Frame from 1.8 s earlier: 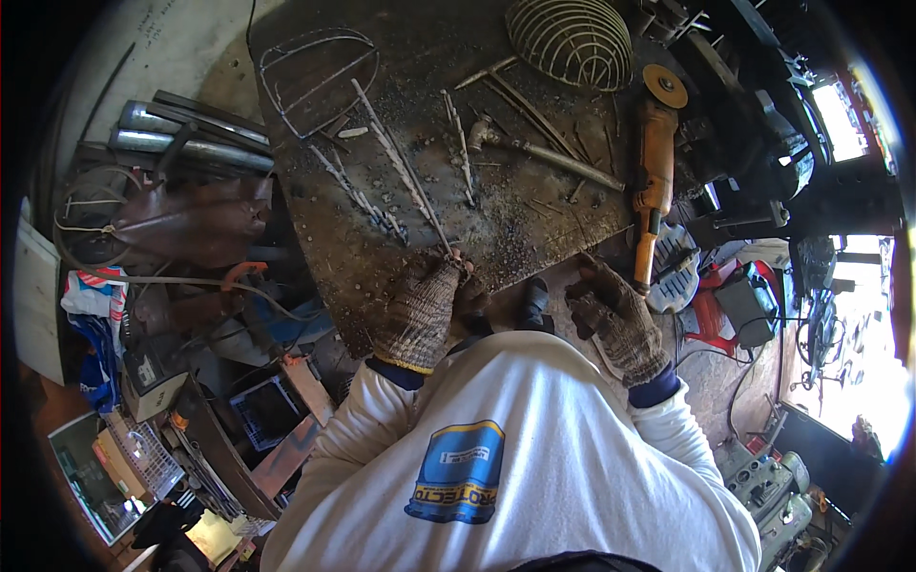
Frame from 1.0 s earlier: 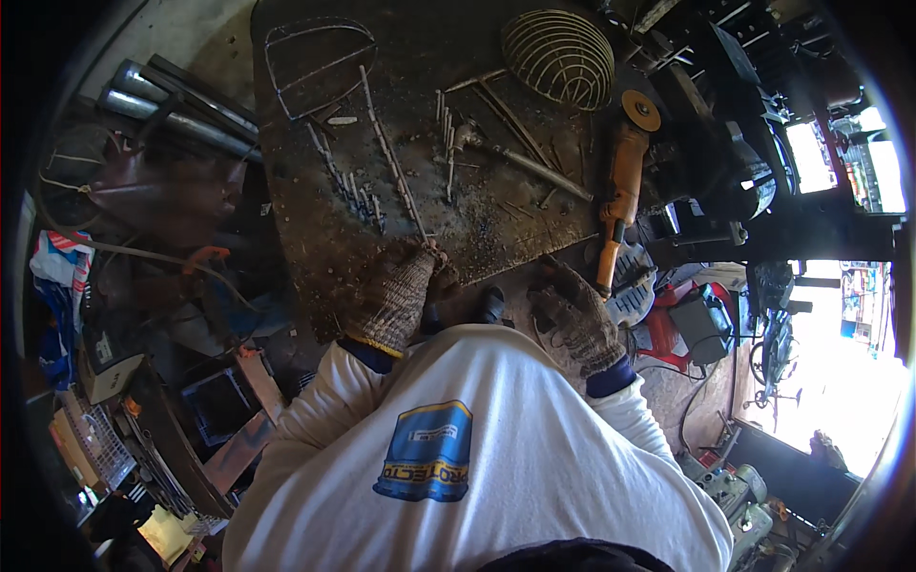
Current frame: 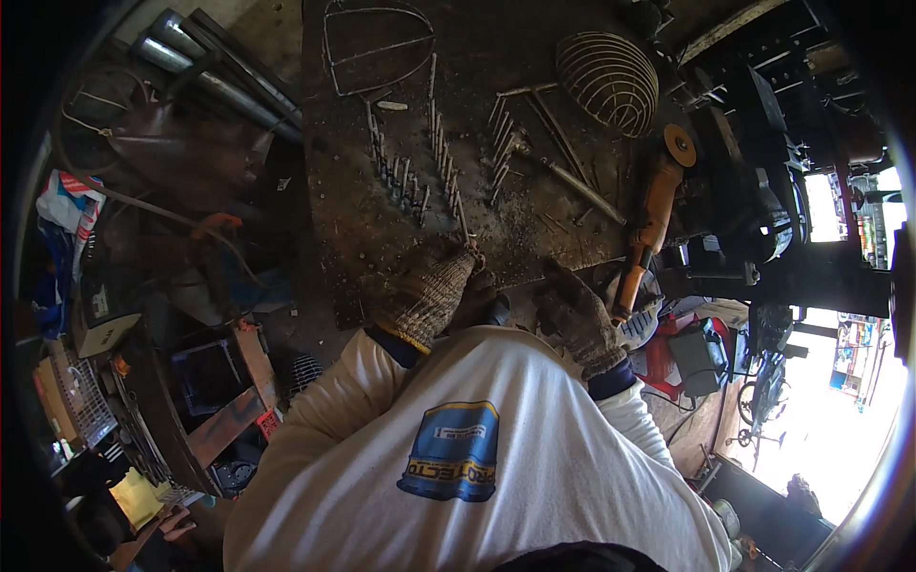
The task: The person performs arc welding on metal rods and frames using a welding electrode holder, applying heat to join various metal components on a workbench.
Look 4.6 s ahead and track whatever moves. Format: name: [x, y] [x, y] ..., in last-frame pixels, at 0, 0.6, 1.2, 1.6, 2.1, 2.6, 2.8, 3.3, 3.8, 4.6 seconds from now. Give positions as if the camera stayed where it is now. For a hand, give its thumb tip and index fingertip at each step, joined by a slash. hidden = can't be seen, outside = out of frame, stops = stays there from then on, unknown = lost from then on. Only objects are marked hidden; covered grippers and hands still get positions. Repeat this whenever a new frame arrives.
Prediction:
right hand: [538, 300]/[546, 264] [537, 297]/[543, 262] [532, 266]/[533, 235] [529, 273]/[534, 240] [528, 275]/[533, 242] [531, 273]/[538, 241] [530, 270]/[535, 240] [529, 268]/[532, 243] stops

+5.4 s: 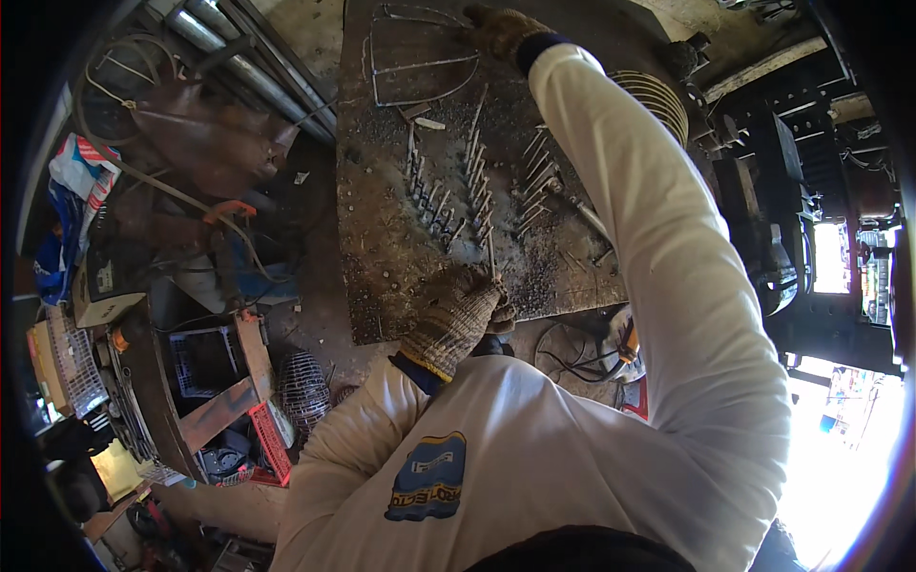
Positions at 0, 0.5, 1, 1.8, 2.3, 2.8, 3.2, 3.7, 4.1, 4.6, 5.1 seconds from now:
oval wire frame: [422, 60] [404, 71] [491, 19] [496, 199] [481, 197] [476, 199] [482, 196] [486, 195] [584, 104] [517, 65] [510, 69]
left hand: [499, 284]/[505, 292] [497, 286]/[504, 295] [504, 280]/[506, 290] [500, 271]/[504, 275] [488, 272]/[498, 275] [488, 278]/[495, 275] [491, 270]/[504, 272] [497, 274]/[501, 276] [496, 274]/[500, 275] [494, 274]/[498, 279] [480, 281]/[491, 281]
right hand: [458, 30]/[466, 9] [437, 32]/[442, 21] outside [512, 219]/[515, 186] [485, 208]/[489, 184] [488, 212]/[488, 206] [493, 210]/[494, 202] [492, 212]/[495, 194] [655, 133]/[644, 114] [542, 62]/[548, 46] [531, 60]/[538, 40]

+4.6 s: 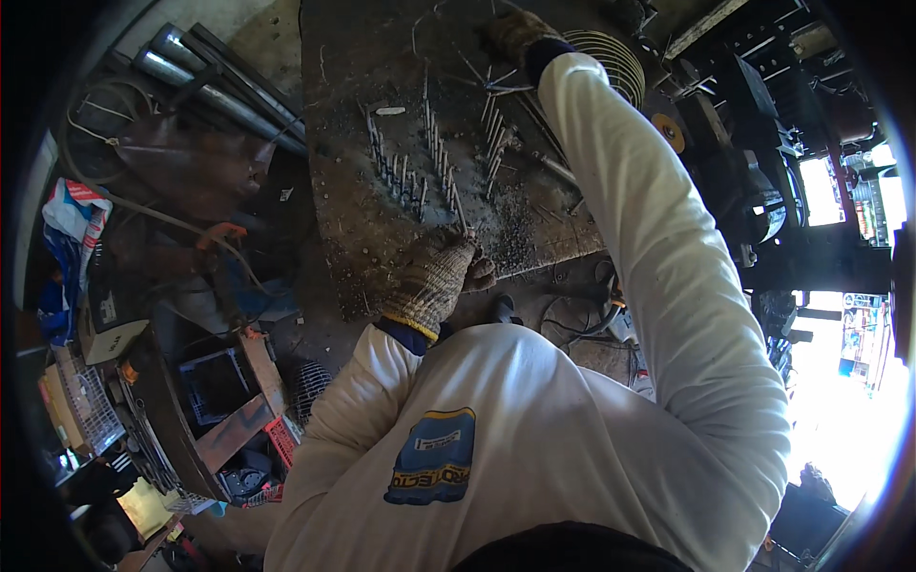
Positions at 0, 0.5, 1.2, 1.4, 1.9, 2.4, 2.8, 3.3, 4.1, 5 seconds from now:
welding electrode holder: hidden hidden [648, 298] [648, 298] [648, 298] [648, 298] [648, 298] [648, 298] [685, 370] [724, 287]
left hand: [473, 237]/[477, 242] [460, 246]/[470, 244] [452, 241]/[456, 241] [451, 237]/[452, 236] [403, 219]/[406, 222] [403, 221]/[405, 221] [364, 217]/[372, 211] [336, 243]/[345, 233] [421, 236]/[422, 239] [458, 236]/[460, 239]
right hand: [489, 37]/[494, 22] [478, 36]/[482, 18] [719, 291]/[722, 272] [701, 320]/[708, 301] [676, 312]/[681, 305] [644, 305]/[647, 293] [614, 309]/[612, 305] [614, 300]/[614, 308] [651, 370]/[646, 372] [696, 352]/[695, 298]

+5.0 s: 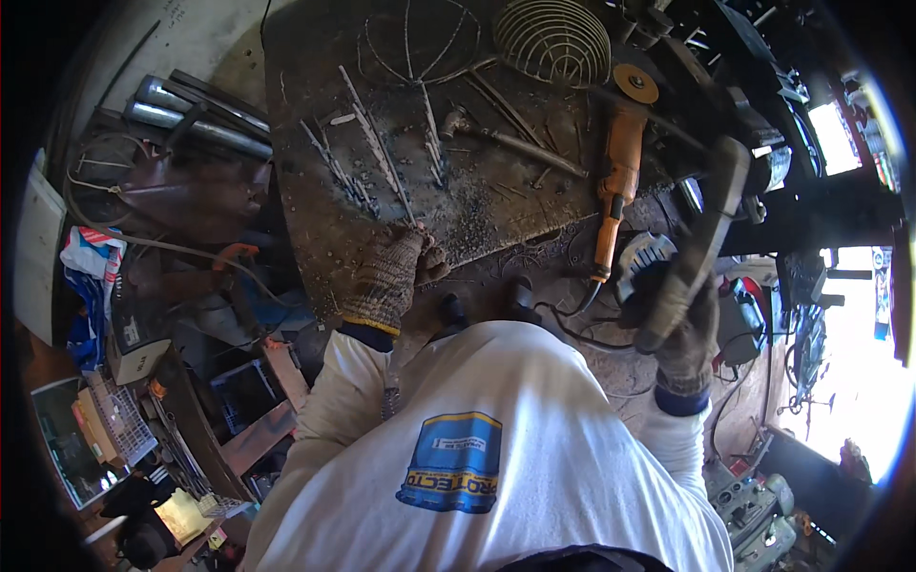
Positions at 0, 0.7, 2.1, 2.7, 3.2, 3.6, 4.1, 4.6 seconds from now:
welding electrode holder: [697, 243] [599, 154] [556, 141] [554, 142] [542, 141] [542, 142] [538, 141] [518, 139]
right hand: [679, 331]/[678, 264] [601, 234]/[603, 189] [576, 205]/[580, 177] [575, 207]/[581, 173] [567, 206]/[569, 172] [565, 213]/[572, 164] [560, 213]/[568, 165] [545, 217]/[554, 158]

